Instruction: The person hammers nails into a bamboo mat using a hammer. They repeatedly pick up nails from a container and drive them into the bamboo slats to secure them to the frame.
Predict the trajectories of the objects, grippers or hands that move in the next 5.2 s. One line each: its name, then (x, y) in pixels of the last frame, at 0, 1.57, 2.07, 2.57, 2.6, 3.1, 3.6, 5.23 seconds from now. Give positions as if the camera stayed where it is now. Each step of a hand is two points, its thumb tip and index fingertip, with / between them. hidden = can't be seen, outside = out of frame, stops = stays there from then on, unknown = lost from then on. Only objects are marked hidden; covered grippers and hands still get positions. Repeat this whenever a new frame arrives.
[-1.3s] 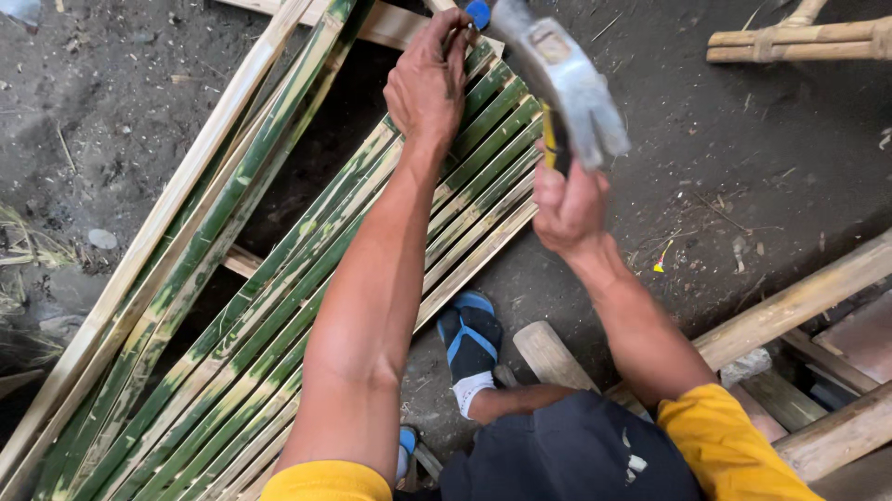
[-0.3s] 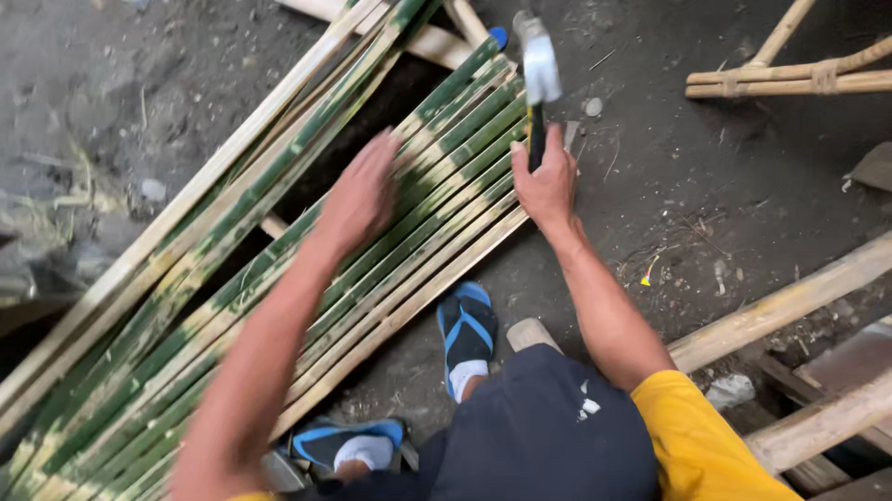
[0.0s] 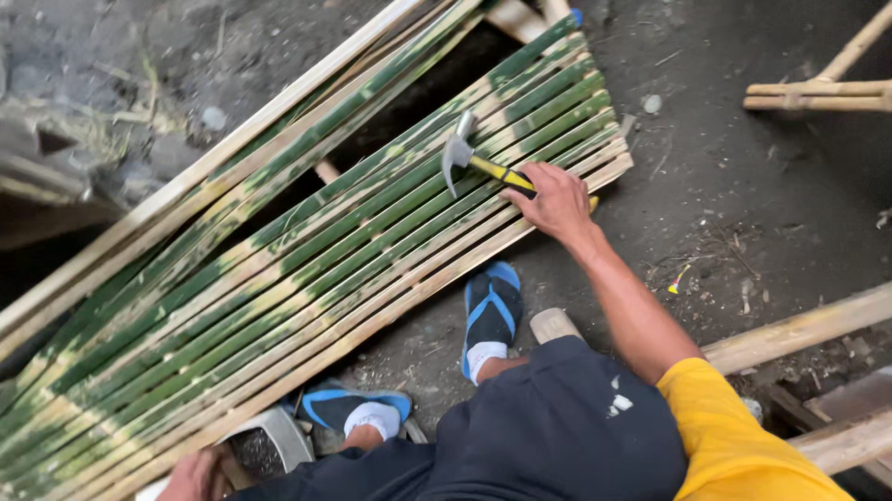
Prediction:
claw hammer with yellow and black handle: (495, 170) (406, 195) stops
white nail container with rope handle: (258, 452) (258, 452) (251, 469) (333, 377) (345, 366) (356, 323) (340, 311) (340, 311)
long pale bamboo strip: (209, 164) hidden hidden (225, 204) (229, 206) (246, 201) (151, 157) (151, 157)
green bamboo slat: (237, 202) hidden hidden hidden hidden hidden hidden (244, 219)
left hand: (220, 456)/(217, 439) (236, 455)/(222, 452) (208, 494)/(181, 478) (276, 393)/(291, 343) (292, 380)/(307, 332) (322, 322)/(346, 279) (340, 328)/(354, 302) (323, 160)/(324, 150)

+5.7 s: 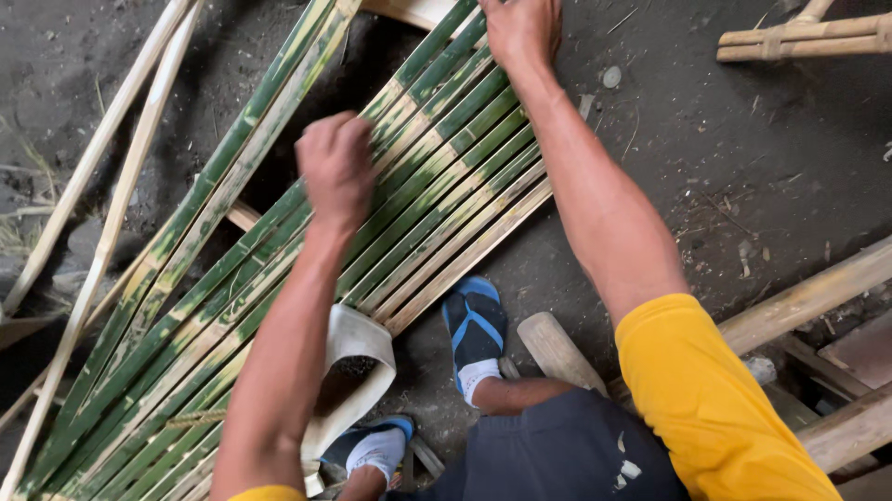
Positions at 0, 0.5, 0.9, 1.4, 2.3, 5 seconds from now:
claw hammer with yellow and black handle: (415, 140) outside (574, 58) (548, 74) (552, 56) (505, 153)
green bamboo slat: (237, 253) (259, 230) (252, 229) (249, 224) (243, 240) (243, 240)
green bamboo slat: (188, 212) (188, 212) (188, 212) (188, 212) (188, 212) (223, 237)
left hand: (365, 134)/(366, 123) (472, 6)/outside (471, 4)/outside outside (439, 18)/outside (309, 122)/(307, 116)
right hand: outside outside (558, 97)/(566, 69) (538, 104)/(533, 105) (544, 90)/(554, 77) unknown

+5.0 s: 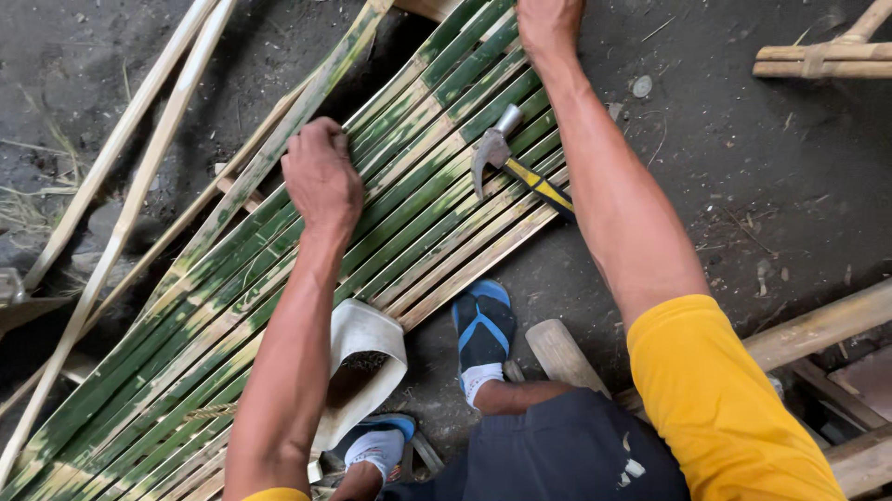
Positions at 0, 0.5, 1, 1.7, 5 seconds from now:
claw hammer with yellow and black handle: (521, 173) (521, 173) (521, 173) (601, 59) (552, 50)
green bamboo slat: (244, 234) (251, 231) (263, 216) (261, 219) (253, 254)
left hand: (337, 134)/(336, 129) (343, 130)/(341, 122) outside outside (378, 392)/(391, 363)

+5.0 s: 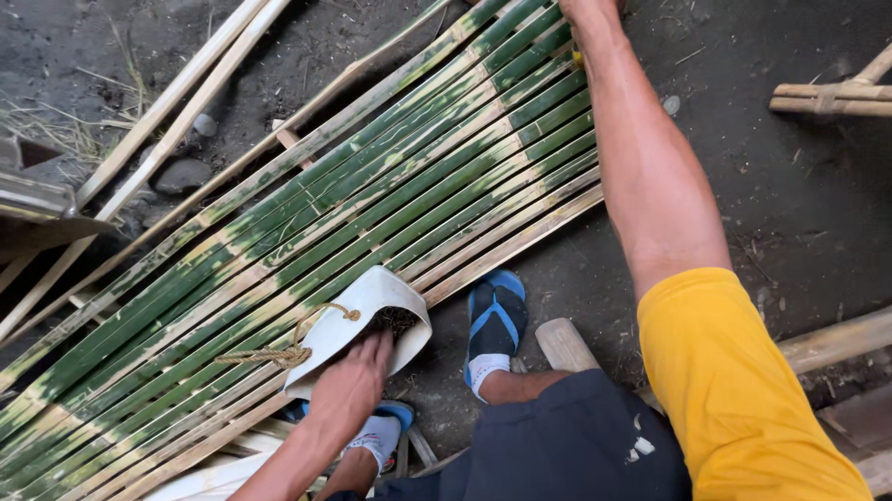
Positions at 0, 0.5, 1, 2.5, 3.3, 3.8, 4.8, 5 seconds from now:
claw hammer with yellow and black handle: (577, 57) (577, 57) (577, 57) outside (611, 37) (350, 189) (341, 184) (346, 182)
mottled pale green bamboo slat: hidden hidden hidden (263, 182) (240, 209) stops
left hand: (370, 371)/(385, 345) (383, 361)/(381, 348) outside outside (444, 81)/(455, 29) (370, 353)/(368, 328) (330, 416)/(328, 412) (322, 427)/(323, 413)

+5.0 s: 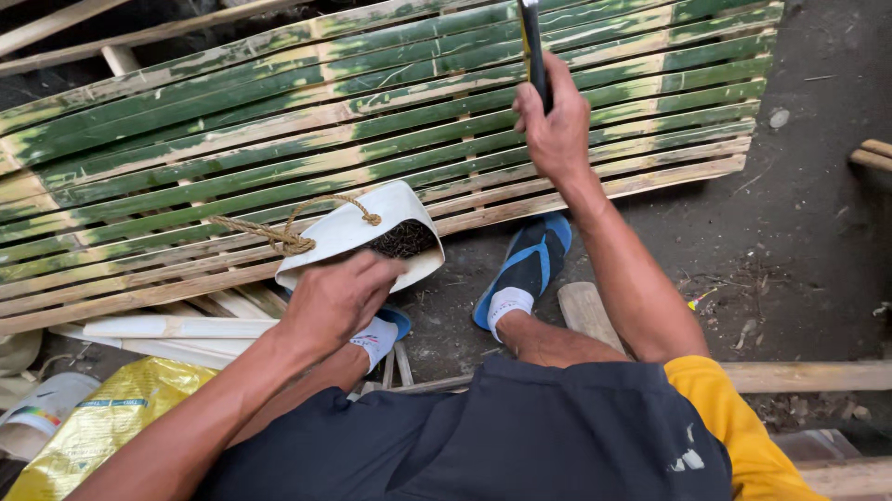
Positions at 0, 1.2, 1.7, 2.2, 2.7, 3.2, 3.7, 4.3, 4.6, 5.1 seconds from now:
claw hammer with yellow and black handle: (534, 49) (506, 121) (514, 132) (545, 98) (530, 143) (415, 171) (251, 170) (152, 179) (120, 224) (191, 197)
left hand: (384, 282)/(397, 266) (438, 93)/(436, 70) (413, 99)/(409, 81) (407, 253)/(417, 234) (351, 263)/(359, 233) (226, 328)/(228, 311) (155, 179)/(146, 183) (173, 210)/(123, 194) stops
right hand: (520, 89)/(532, 60) (517, 161)/(525, 144) (525, 169)/(531, 155) (547, 160)/(553, 142) (530, 173)/(540, 159) (436, 197)/(455, 181) (273, 199)/(284, 188) (171, 218)/(194, 199) (136, 277)/(166, 237) (185, 226)/(198, 212)

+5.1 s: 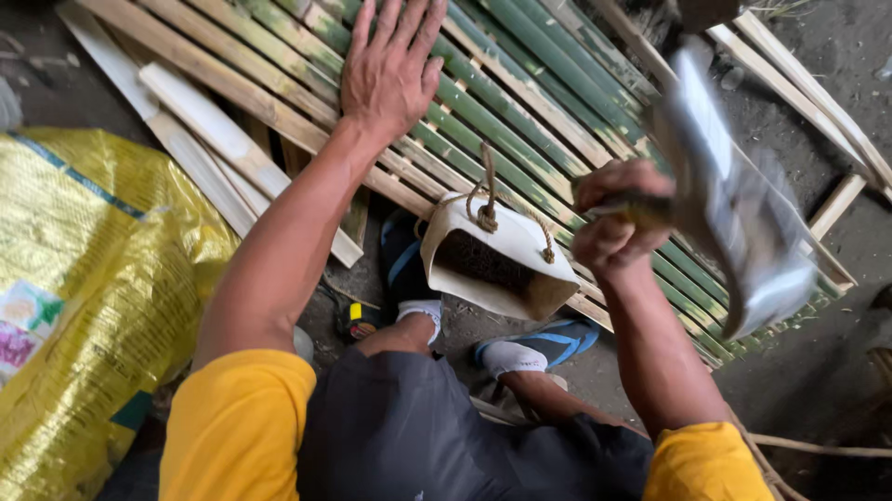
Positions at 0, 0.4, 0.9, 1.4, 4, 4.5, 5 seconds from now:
claw hammer with yellow and black handle: (676, 209) (561, 97) (575, 100) (576, 104) outside outside (589, 74)
left hand: (435, 57)/outside (502, 294)/(506, 291) (512, 283)/(506, 272) (522, 278)/(516, 267) unknown
right hand: (596, 188)/(589, 175) (562, 140)/(571, 144) (575, 141)/(584, 140) (577, 142)/(584, 144) outside outside (587, 120)/(603, 118)

